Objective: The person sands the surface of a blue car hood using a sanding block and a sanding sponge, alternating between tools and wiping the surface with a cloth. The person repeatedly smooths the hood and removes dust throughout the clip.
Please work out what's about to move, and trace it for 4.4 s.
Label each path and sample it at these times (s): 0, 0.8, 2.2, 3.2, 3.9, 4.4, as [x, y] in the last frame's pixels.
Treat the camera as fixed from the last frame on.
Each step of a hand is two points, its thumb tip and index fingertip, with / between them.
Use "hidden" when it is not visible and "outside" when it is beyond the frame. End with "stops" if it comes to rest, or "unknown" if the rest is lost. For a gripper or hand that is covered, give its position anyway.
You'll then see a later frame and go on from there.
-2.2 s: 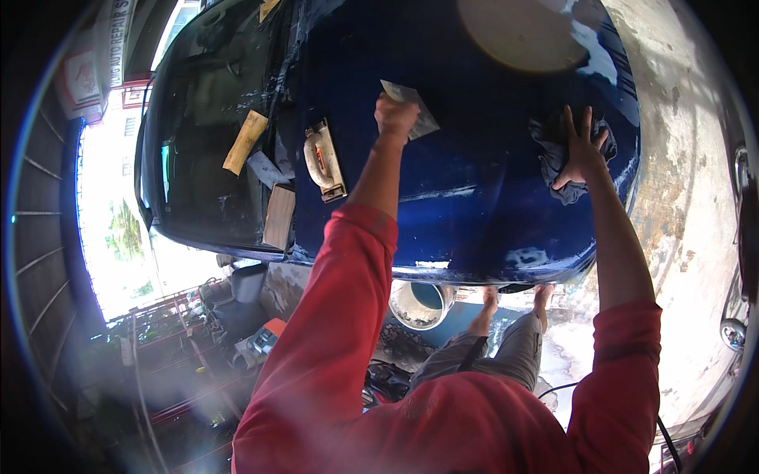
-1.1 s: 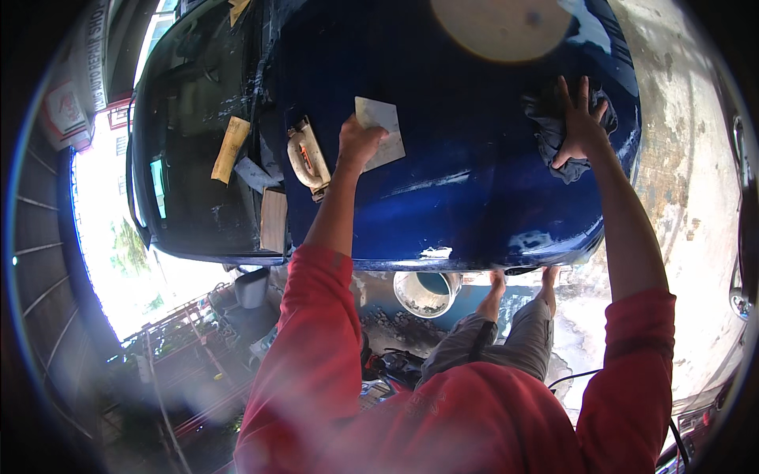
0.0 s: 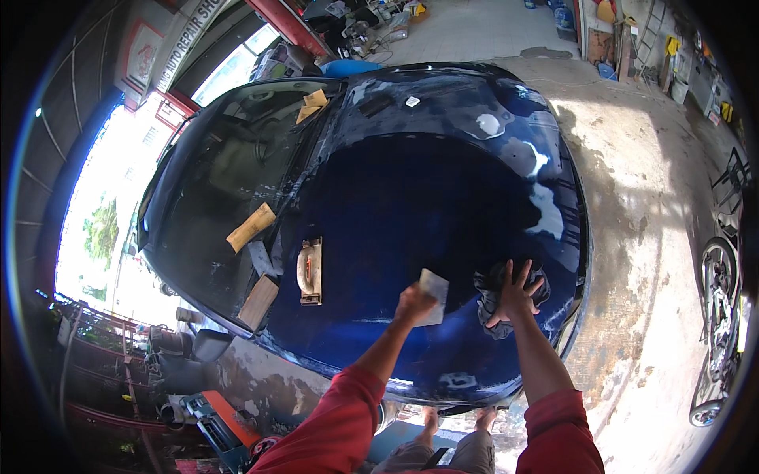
flat metal scraper sheet: [431, 297] [433, 303] [353, 277] [373, 313] [359, 307] [359, 309]
dark gray cloth: [510, 299] [518, 292] [508, 335] [518, 331] [543, 285] [537, 284]
left hand: [425, 301]/[421, 291] [429, 311]/[426, 299] [368, 283]/[369, 273] [368, 315]/[367, 305] [353, 313]/[350, 303] [366, 299]/[360, 290]
right hand: [489, 326]/[512, 261] [499, 320]/[523, 253] [468, 346]/[522, 301] [495, 344]/[543, 297] [518, 290]/[554, 241] [515, 292]/[548, 240]

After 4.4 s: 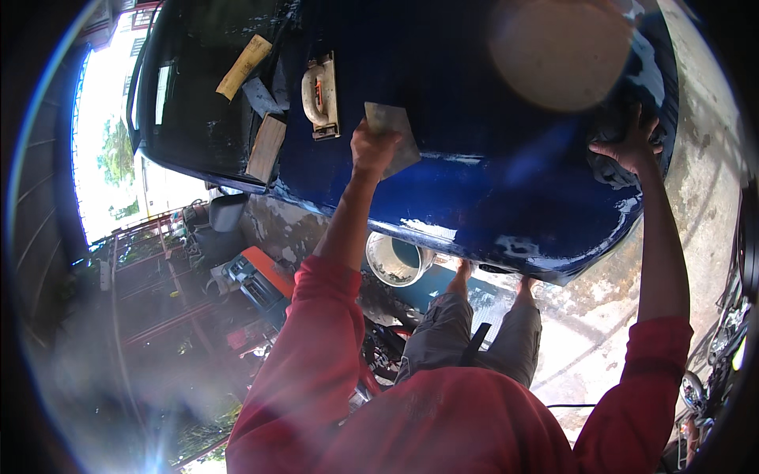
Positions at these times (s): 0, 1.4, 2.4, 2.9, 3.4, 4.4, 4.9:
flat metal scraper sheet: [391, 139] [441, 122] [456, 74] [504, 81] [376, 165] [375, 106] [397, 131]
dark gray cloth: [621, 148] [622, 149] [619, 145] [624, 144] [636, 142] [620, 152] [622, 149]
left hand: [401, 126]/[392, 113] [445, 113]/[438, 100] [451, 76]/[442, 61] [506, 85]/[501, 72] [385, 158]/[381, 149] [378, 91]/[374, 78] [393, 106]/[388, 91]
right hand: [595, 148]/[641, 100] [589, 145]/[636, 98] [590, 148]/[637, 96] [594, 151]/[642, 100] [610, 137]/[654, 101] [594, 122]/[639, 136] [592, 120]/[638, 134]

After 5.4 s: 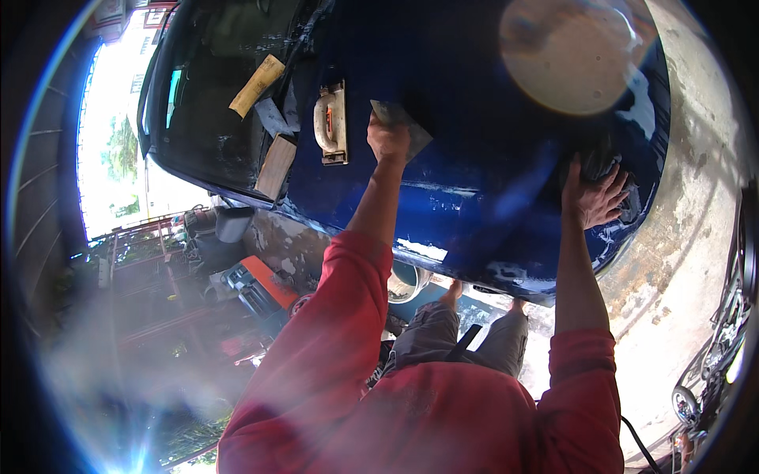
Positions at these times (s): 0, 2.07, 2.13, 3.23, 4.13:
flat metal scraper sheet: [402, 130] [360, 80] [365, 76] [422, 49] [523, 35]
left hand: [399, 137]/[386, 122] [369, 77]/[363, 68] [377, 70]/[370, 62] [420, 50]/[412, 38] [524, 40]/[523, 27]
right hand: [574, 154]/[621, 163] [586, 163]/[627, 176] [585, 163]/[627, 175] [582, 158]/[624, 169] [576, 161]/[621, 172]

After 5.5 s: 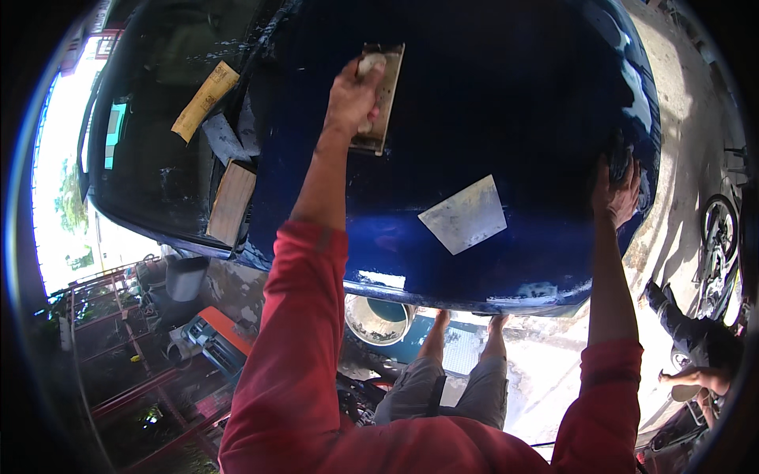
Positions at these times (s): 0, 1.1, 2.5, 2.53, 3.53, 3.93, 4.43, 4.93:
sanding block with handle: [375, 100] [384, 190] [341, 198] [340, 218] [349, 207] [334, 157] [332, 169] [376, 176]
dark gray cloth: [620, 169] [582, 152] stops
left hand: [383, 71]/[371, 62] [395, 165]/[381, 146] [341, 159]/[330, 148] [343, 185]/[332, 166] [347, 195]/[332, 185] [335, 136]/[318, 139] [333, 149]/[319, 152] [387, 159]/[368, 154]
right hand: [602, 157]/[632, 153] [558, 155]/[587, 135] [568, 147]/[596, 137] stops

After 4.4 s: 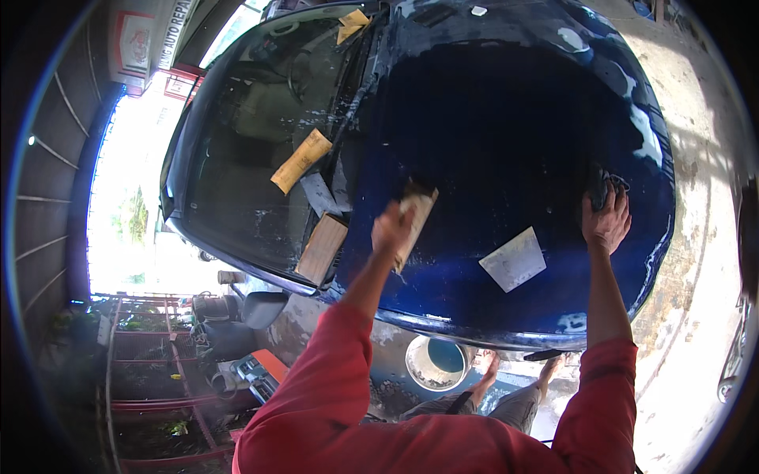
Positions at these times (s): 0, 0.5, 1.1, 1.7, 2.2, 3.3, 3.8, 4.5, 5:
sanding block with handle: [410, 226] [446, 233] [452, 257] [457, 242] [434, 251] [404, 224] [399, 244] [396, 191] [398, 189]
left hand: [413, 211]/[400, 212] [455, 219]/[440, 215] [460, 255]/[447, 247] [460, 238]/[444, 231] [438, 251]/[423, 243] [411, 207]/[395, 205] [404, 228]/[388, 226] [394, 167]/[391, 172] [393, 168]/[388, 168]

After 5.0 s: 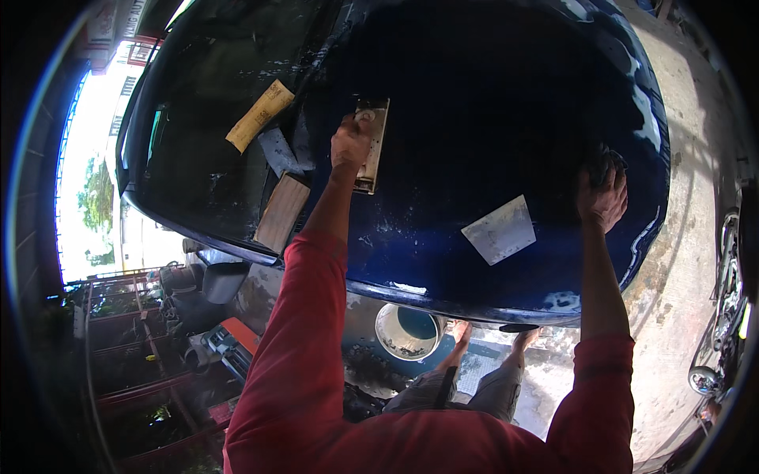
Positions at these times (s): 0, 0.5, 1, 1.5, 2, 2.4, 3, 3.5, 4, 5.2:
sanding block with handle: [368, 145] [381, 133] [420, 132] [451, 121] [440, 113] [433, 152] [381, 131] [369, 135] [366, 140] [386, 210]
left hand: [363, 121]/[358, 121] [385, 111]/[374, 115] [426, 108]/[411, 112] [463, 93]/[445, 96] [452, 93]/[433, 98] [441, 127]/[424, 127] [387, 110]/[373, 120] [373, 108]/[360, 117] [367, 116]/[354, 127] [393, 193]/[377, 198]

